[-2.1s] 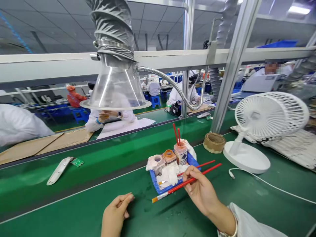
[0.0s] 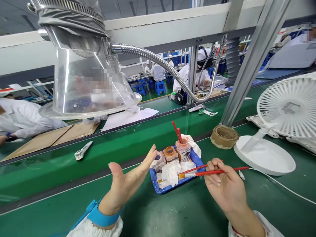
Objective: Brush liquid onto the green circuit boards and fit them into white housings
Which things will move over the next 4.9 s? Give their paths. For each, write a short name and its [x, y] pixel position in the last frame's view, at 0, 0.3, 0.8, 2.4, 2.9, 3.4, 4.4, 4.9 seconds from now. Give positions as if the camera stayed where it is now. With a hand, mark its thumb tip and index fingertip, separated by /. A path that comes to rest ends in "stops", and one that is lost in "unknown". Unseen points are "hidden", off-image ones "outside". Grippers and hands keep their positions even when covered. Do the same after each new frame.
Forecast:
red-handled brush: [216, 172] [215, 172] [217, 171] hidden [233, 163] [233, 165] outside outside
white housing with wired green circuit board: [197, 108] [197, 108] [197, 108] [176, 116] [172, 117] [142, 124] outside outside
left hand: [114, 164]/[157, 154] [155, 161]/[163, 158] [155, 167]/[158, 150] [172, 117]/[172, 116] [175, 117]/[173, 117] [146, 129]/[146, 123] outside/[114, 199] outside/[113, 210]

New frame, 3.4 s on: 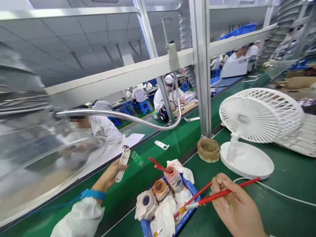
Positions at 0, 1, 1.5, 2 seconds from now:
left hand: [131, 167]/[130, 159] outside unknown

